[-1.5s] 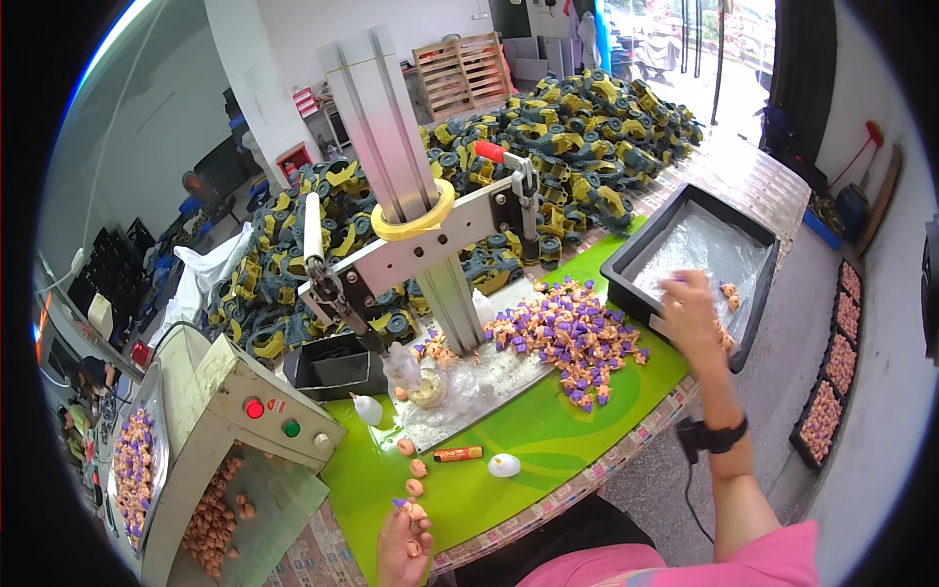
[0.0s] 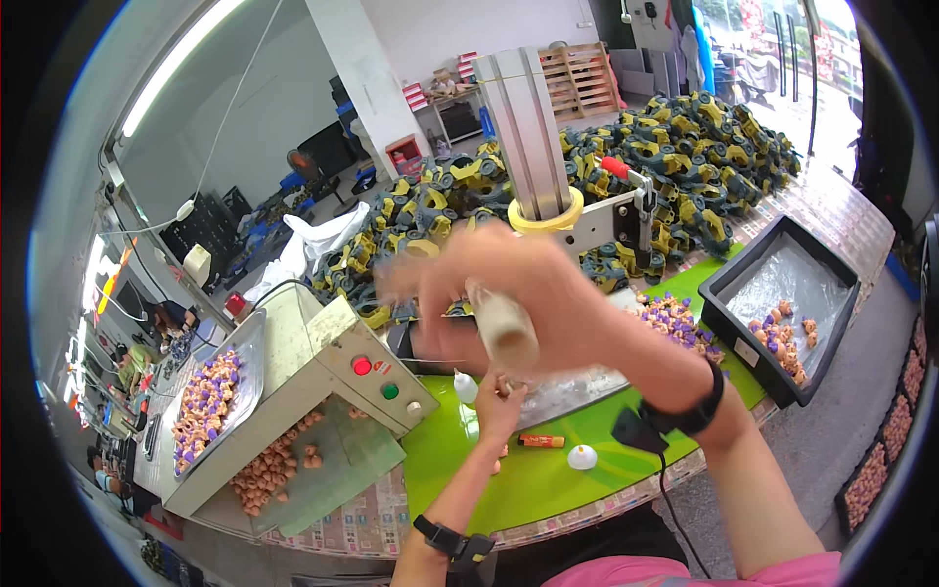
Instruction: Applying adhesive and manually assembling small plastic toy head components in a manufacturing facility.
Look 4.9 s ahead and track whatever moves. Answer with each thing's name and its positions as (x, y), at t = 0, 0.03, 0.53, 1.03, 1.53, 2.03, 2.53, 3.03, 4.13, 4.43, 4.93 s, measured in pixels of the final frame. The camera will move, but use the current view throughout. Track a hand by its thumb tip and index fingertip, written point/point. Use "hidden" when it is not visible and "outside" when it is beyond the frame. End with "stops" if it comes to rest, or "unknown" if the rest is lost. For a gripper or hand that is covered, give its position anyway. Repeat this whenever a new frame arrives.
long white press lever: (499, 320) (514, 385) (519, 372) stops
white glue bottle with yellow tip: (582, 458) (582, 458) (582, 458) (611, 472) (619, 483) (613, 486) (617, 485) (630, 483) (579, 453) stops
peach toy head: hidden hidden (527, 464) (551, 493) (566, 496) (566, 496) (566, 498) (564, 498) (573, 504) (581, 499) (583, 508)
small purple toy body: hidden hidden hidden hidden hidden hidden hidden hidden (662, 417) (616, 463) (599, 507)
left hand: (524, 385)/(515, 378) (521, 389)/(513, 380) (522, 467)/(521, 446) (538, 491)/(556, 483) (568, 505)/(568, 487) (569, 504)/(569, 487) (571, 505)/(570, 489) (570, 507)/(568, 489) (561, 506)/(577, 493) (571, 504)/(581, 487) (577, 512)/(585, 497)
right hand: (444, 350)/(431, 298) (457, 400)/(448, 367) (589, 464)/(599, 410) (597, 488)/(600, 456) (608, 498)/(620, 474) (605, 500)/(616, 477) (609, 500)/(621, 477) (619, 496)/(631, 473) (662, 424)/(664, 407) (627, 473)/(621, 460) (605, 513)/(595, 498)

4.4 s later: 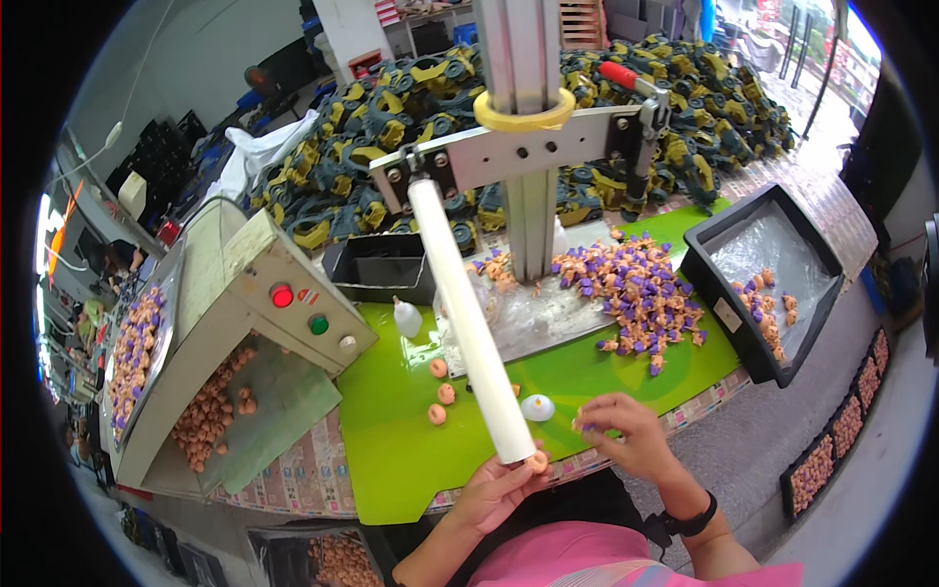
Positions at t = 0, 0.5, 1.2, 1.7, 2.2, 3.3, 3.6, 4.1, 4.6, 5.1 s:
long white press lever: (467, 320) (467, 320) (473, 319) (399, 102) (399, 102) (399, 102) (383, 49) (464, 317) stops
white glue bottle with yellow tip: (538, 408) (538, 408) (538, 408) (538, 408) (538, 408) (538, 408) (538, 408) (538, 408) (538, 408) (548, 438)
peach toy head: (537, 461) (540, 471) (519, 466) (479, 457) (461, 412) (473, 310) (473, 310) hidden hidden hidden
peach toy head: (439, 367) (439, 367) (439, 367) (439, 367) (439, 367) (439, 367) (439, 367) (439, 367) (456, 401) (475, 436)
peach toy head: (446, 393) (446, 393) (446, 393) (446, 393) (446, 393) (446, 393) (446, 393) (446, 393) (457, 426) (469, 457)
peach toy head: (437, 414) (437, 414) (437, 414) (437, 414) (437, 414) (437, 414) (437, 414) (445, 436) (454, 457) (462, 478)
small purple toy body: (578, 423) (559, 475) (529, 454) (479, 443) (456, 399) hidden hidden hidden hidden hidden
left hand: (526, 467)/(537, 446) (533, 477)/(541, 458) (512, 464)/(520, 454) (472, 460)/(471, 448) (454, 421)/(453, 401) (483, 314)/(474, 306) (482, 315)/(474, 305) (458, 389)/(429, 351) (436, 389)/(432, 376) (462, 433)/(471, 430)
right hand: (590, 436)/(585, 420) (566, 482)/(555, 466) (529, 445)/(511, 425) (442, 191)/(431, 147) (482, 357)/(463, 329) (498, 255)/(497, 201) (367, 144)/(410, 60) (513, 436)/(508, 381) (559, 433)/(564, 396) (536, 448)/(539, 416)

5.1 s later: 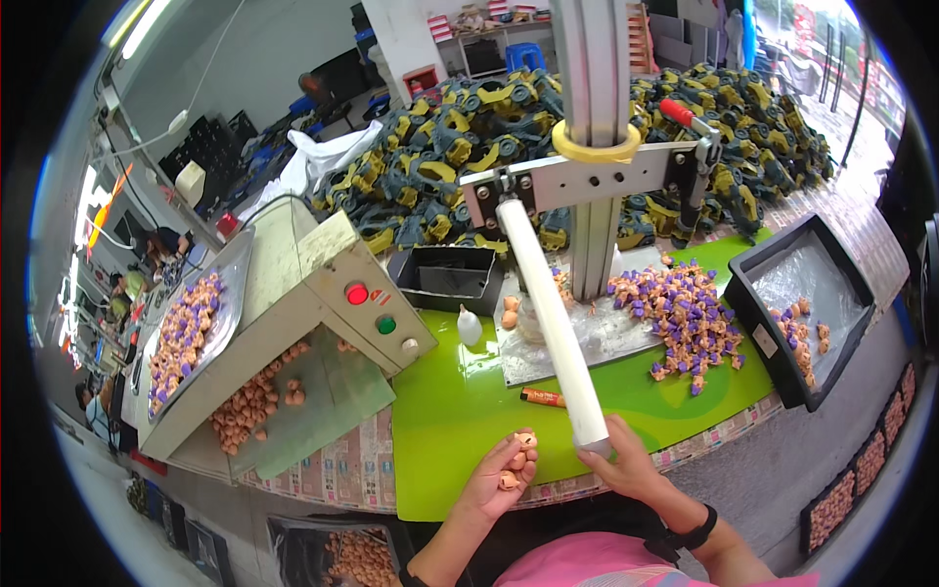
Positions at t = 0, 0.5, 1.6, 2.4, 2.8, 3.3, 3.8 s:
white glue bottle with yellow tip: (594, 446) (614, 459) (608, 456) (585, 425) (577, 426) stops
peach toy head: (525, 440) (542, 448) (547, 450) (541, 447) (538, 452) (538, 461) (571, 466)
peach toy head: (508, 480) (523, 483) (524, 486) (522, 488) (520, 490) (517, 499) hidden
small purple toy body: hidden hidden hidden hidden hidden (650, 341) (592, 462)
left hand: (512, 437)/(520, 436) (528, 448)/(539, 439) (537, 452)/(546, 442) (533, 463)/(530, 441) (531, 466)/(532, 444) (530, 468)/(534, 450) (561, 472)/(569, 456)
right hand: (581, 457)/(586, 426) (596, 476)/(616, 448) (593, 471)/(610, 443) (583, 439)/(593, 416) (637, 375)/(631, 351) (642, 347)/(644, 337) (592, 470)/(594, 452)

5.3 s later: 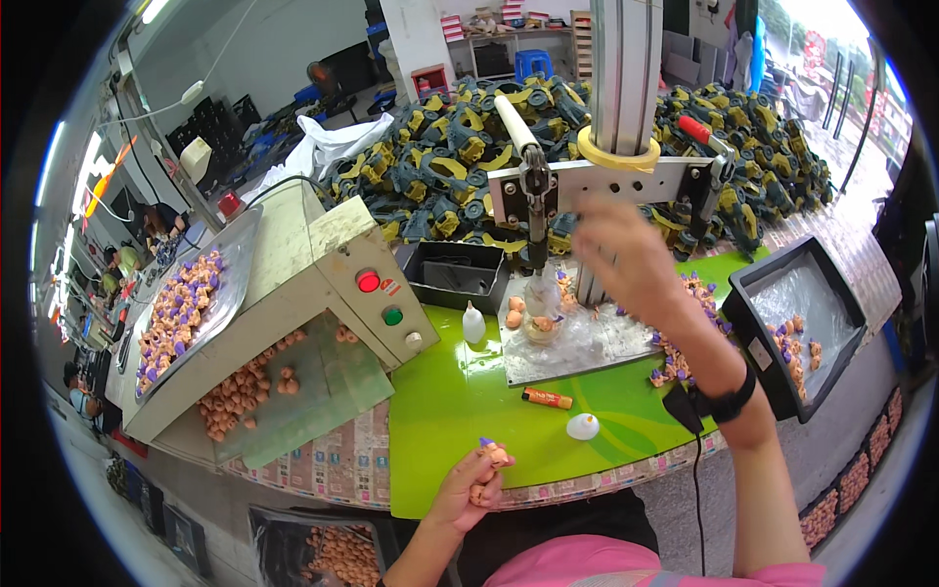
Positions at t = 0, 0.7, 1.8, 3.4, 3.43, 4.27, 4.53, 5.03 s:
white glue bottle with yellow tip: (582, 427) (582, 427) (582, 427) (624, 452) (626, 452) (618, 462) (623, 462) (630, 448)
peach toy head: (540, 323) (730, 290) hidden hidden hidden hidden hidden hidden
peach toy head: (497, 456) (479, 421) (534, 324) hidden hidden hidden hidden hidden
peach toy head: (480, 495) (460, 459) hidden (526, 495) stops
small purple toy body: (486, 443) (466, 412) hidden hidden hidden hidden hidden hidden
left hand: (488, 458)/(501, 455) (468, 424)/(477, 419) (545, 327)/(538, 321) (540, 462)/(554, 451) (542, 460)/(555, 450) (547, 466)/(557, 453) (548, 469)/(557, 456) (543, 469)/(545, 449)
right hand: (580, 263)/(579, 239) (717, 317)/(712, 305) (557, 228)/(567, 163) (604, 465)/(614, 431) (607, 468)/(618, 435) (600, 476)/(617, 452) (603, 476)/(624, 455) (605, 456)/(622, 437)

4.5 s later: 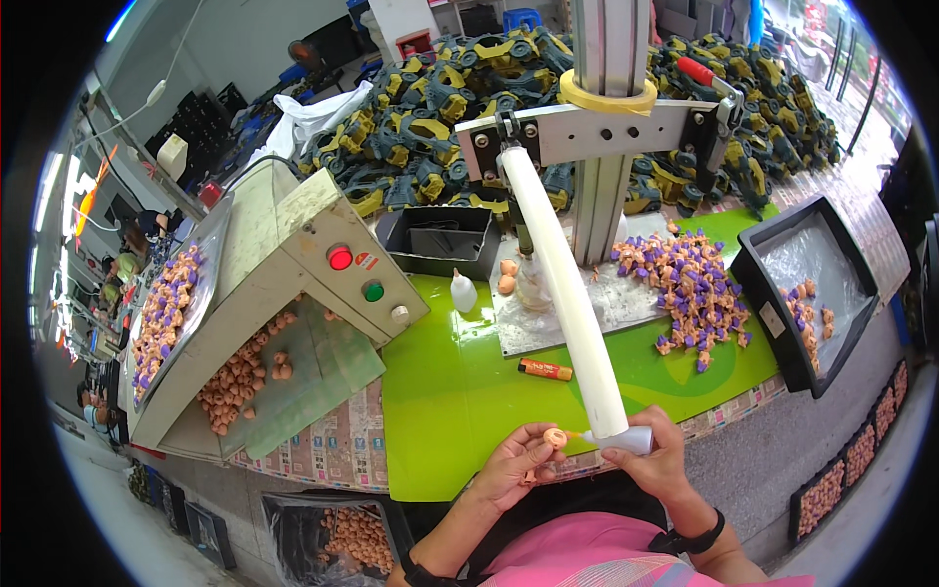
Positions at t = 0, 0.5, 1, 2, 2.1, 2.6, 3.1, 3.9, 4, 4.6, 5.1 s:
long white press lever: (566, 288) (566, 288) (566, 288) (566, 288) (566, 288) (566, 288) (533, 102) (483, 78) stops
white glue bottle with yellow tip: (622, 439) (629, 423) (582, 401) hidden hidden (574, 400) stops
peach toy head: hidden hidden hidden hidden hidden hidden hidden (528, 294) (570, 283) hidden hidden
peach toy head: (555, 439) (542, 435) (533, 436) (576, 448) (576, 449) (577, 453) (543, 437) (506, 412) (492, 408) (522, 294) (527, 291)
peach toy head: (528, 477) (521, 474) (514, 478) (547, 486) (547, 486) (531, 481) (516, 475) (486, 449) (474, 447) hidden hidden
small purple toy body: hidden hidden hidden (599, 442) (599, 441) (594, 447) (551, 426) (505, 396) (485, 393) (512, 283) hidden
left hand: (544, 446)/(554, 431) (539, 447)/(540, 425) (529, 452)/(529, 421) (563, 457)/(574, 436) (563, 457)/(575, 436) (566, 457)/(575, 444) (530, 444)/(537, 431) (495, 416)/(499, 400) (485, 411)/(488, 396) (528, 296)/(519, 294) (535, 292)/(524, 286)
right hand: (601, 454)/(623, 430) (603, 432)/(621, 410) (581, 421)/(586, 388) (601, 453)/(599, 431) (600, 453)/(599, 432) (593, 456)/(595, 436) (530, 269)/(496, 204) (543, 305)/(531, 291) (589, 301)/(581, 286) (788, 303)/(793, 291) (606, 241)/(607, 198)

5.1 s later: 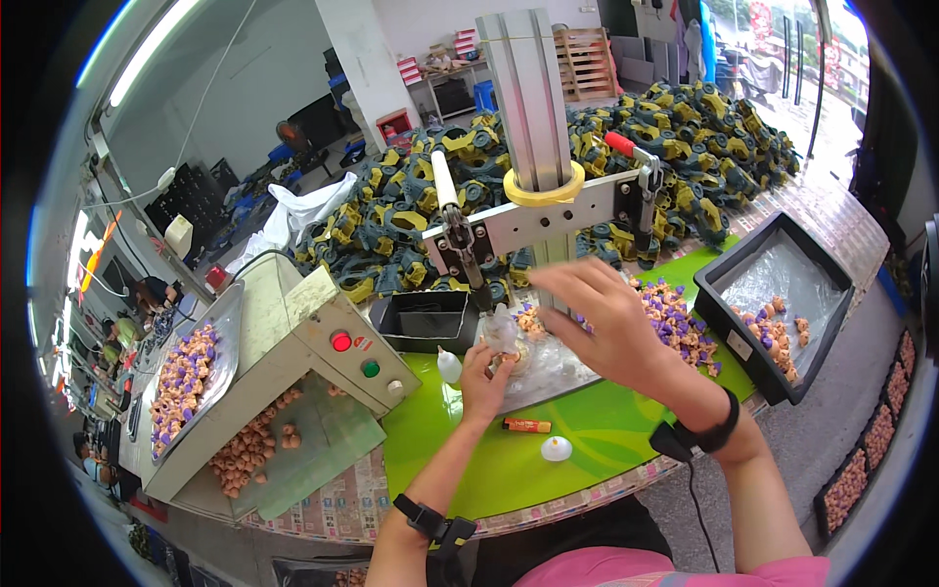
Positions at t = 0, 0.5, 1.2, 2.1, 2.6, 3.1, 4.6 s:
long white press lever: (445, 182) (522, 353) (508, 353) stops
white glue bottle with yellow tip: (556, 449) (556, 449) (556, 449) (605, 463) (600, 470) (600, 469) (555, 451)
peach toy head: hidden hidden (504, 477) (538, 481) (541, 480) (543, 480) (520, 476)
left hand: (513, 360)/(504, 355) (514, 362)/(506, 352) (496, 475)/(508, 466) (525, 481)/(542, 470) (524, 481)/(542, 474) (525, 480)/(544, 468) (520, 493)/(515, 468)
right hand: (548, 312)/(543, 278) (433, 364)/(425, 306) (556, 466)/(565, 422) (589, 480)/(604, 451) (584, 483)/(596, 461) (584, 482)/(596, 461) (584, 451)/(577, 424)

